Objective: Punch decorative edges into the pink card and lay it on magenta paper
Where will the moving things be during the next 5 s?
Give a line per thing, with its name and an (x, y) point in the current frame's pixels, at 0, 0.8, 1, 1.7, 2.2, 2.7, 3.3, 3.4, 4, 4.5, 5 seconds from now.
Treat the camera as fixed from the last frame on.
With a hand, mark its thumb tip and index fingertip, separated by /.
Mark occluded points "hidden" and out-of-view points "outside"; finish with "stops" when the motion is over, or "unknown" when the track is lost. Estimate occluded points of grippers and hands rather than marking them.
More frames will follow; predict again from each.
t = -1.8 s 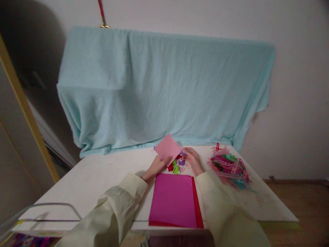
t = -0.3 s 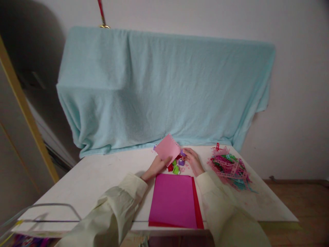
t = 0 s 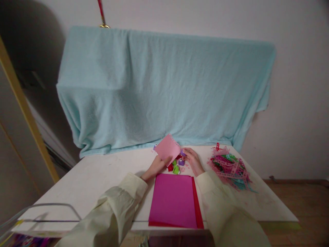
left hand: (172, 156)/(172, 153) (171, 156)/(171, 153) (171, 156)/(171, 153) (171, 156)/(171, 153) (171, 156)/(171, 153) (168, 152)/(166, 146) (169, 154)/(171, 155) stops
right hand: (185, 151)/(183, 150) (184, 151)/(182, 149) (183, 151)/(182, 149) (183, 151)/(182, 148) (183, 151)/(182, 149) (180, 154)/(180, 150) (178, 156)/(178, 151) (178, 157)/(178, 151) (178, 156)/(178, 151) (181, 153)/(181, 151) (182, 152)/(182, 149)

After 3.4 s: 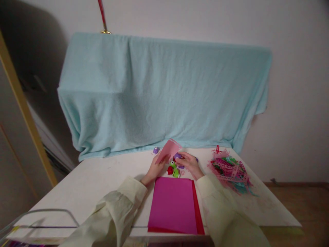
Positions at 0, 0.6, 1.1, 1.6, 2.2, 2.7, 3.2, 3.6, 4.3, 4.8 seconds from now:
left hand: (169, 156)/(170, 157) (169, 156)/(171, 157) (171, 158)/(172, 159) (171, 158)/(172, 157) (172, 160)/(172, 161) (173, 160)/(172, 161) (174, 161)/(173, 154) (174, 161)/(173, 154) (173, 160)/(171, 150) (173, 160)/(170, 149)
right hand: (178, 160)/(177, 154) (178, 159)/(178, 154) (181, 156)/(180, 154) (182, 155)/(182, 151) (181, 155)/(181, 154) (181, 156)/(180, 156) (182, 155)/(182, 158) (182, 155)/(181, 158) (178, 158)/(178, 157) (178, 159)/(178, 156)

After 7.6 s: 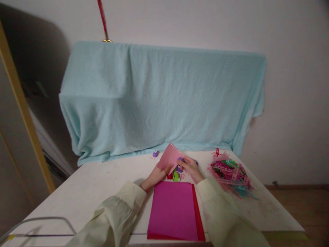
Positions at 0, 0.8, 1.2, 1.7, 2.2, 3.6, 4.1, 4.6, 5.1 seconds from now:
left hand: (173, 164)/(174, 158) (173, 164)/(172, 156) (173, 164)/(174, 158) (173, 164)/(174, 158) (174, 164)/(174, 158) (173, 163)/(173, 159) (173, 165)/(174, 160) (173, 162)/(172, 166) (171, 161)/(170, 158)
right hand: (178, 161)/(178, 161) (178, 161)/(178, 161) (178, 161)/(177, 161) (178, 161)/(178, 161) (177, 163)/(178, 160) (177, 163)/(177, 161) (179, 161)/(178, 160) (176, 166)/(176, 163) (187, 154)/(184, 155)

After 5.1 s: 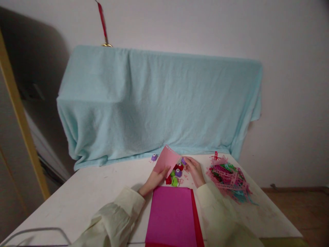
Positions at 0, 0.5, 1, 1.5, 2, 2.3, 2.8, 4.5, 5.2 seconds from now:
pink card: (167, 161) (166, 160) (165, 160) (164, 159) (164, 160) (164, 160) (165, 161) (155, 156) (160, 157)
purple craft punch: (184, 162) (187, 162) (185, 165) (183, 169) (181, 172) (181, 172) (181, 172) hidden hidden
green craft punch: (173, 175) (173, 175) (173, 175) (173, 175) (173, 175) (173, 175) (173, 175) (173, 175) (177, 162)
left hand: (170, 166)/(169, 163) (170, 165)/(167, 159) (169, 165)/(167, 159) (169, 164)/(167, 159) (168, 164)/(167, 159) (168, 164)/(167, 157) (169, 164)/(167, 158) (160, 159)/(158, 158) (167, 161)/(165, 157)
right hand: (186, 159)/(183, 159) (189, 157)/(186, 162) (184, 160)/(183, 163) (182, 162)/(181, 166) (182, 162)/(183, 166) (182, 163)/(182, 168) (181, 164)/(183, 163) (175, 174)/(169, 168) (179, 163)/(178, 159)

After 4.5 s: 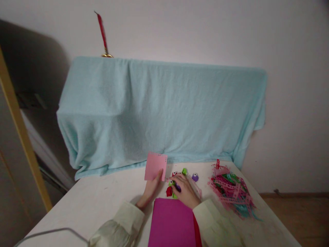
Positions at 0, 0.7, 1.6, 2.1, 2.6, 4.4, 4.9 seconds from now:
pink card: (156, 167) (161, 169) (163, 171) (166, 173) (167, 176) (169, 176) (166, 173)
green craft punch: (172, 185) (178, 173) (179, 174) (177, 177) (178, 179) (180, 180) (183, 175)
left hand: (161, 170)/(159, 168) (167, 174)/(166, 168) (169, 177)/(166, 168) (169, 178)/(169, 172) (171, 180)/(170, 173) (173, 183)/(170, 171) (169, 178)/(168, 171)
right hand: (175, 187)/(169, 180) (179, 175)/(179, 170) (177, 177)/(178, 171) (175, 181)/(176, 175) (176, 181)/(175, 173) (178, 180)/(177, 180) (186, 171)/(181, 175)

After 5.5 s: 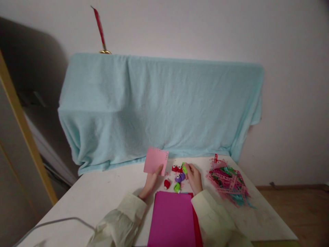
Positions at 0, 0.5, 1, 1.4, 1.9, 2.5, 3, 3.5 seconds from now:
right hand: (187, 166)/(184, 169) (186, 168)/(186, 171) (186, 169)/(187, 171) (183, 169)/(182, 166) (180, 169)/(177, 168) (176, 166)/(176, 161) (173, 170)/(174, 162) (173, 170)/(173, 163)

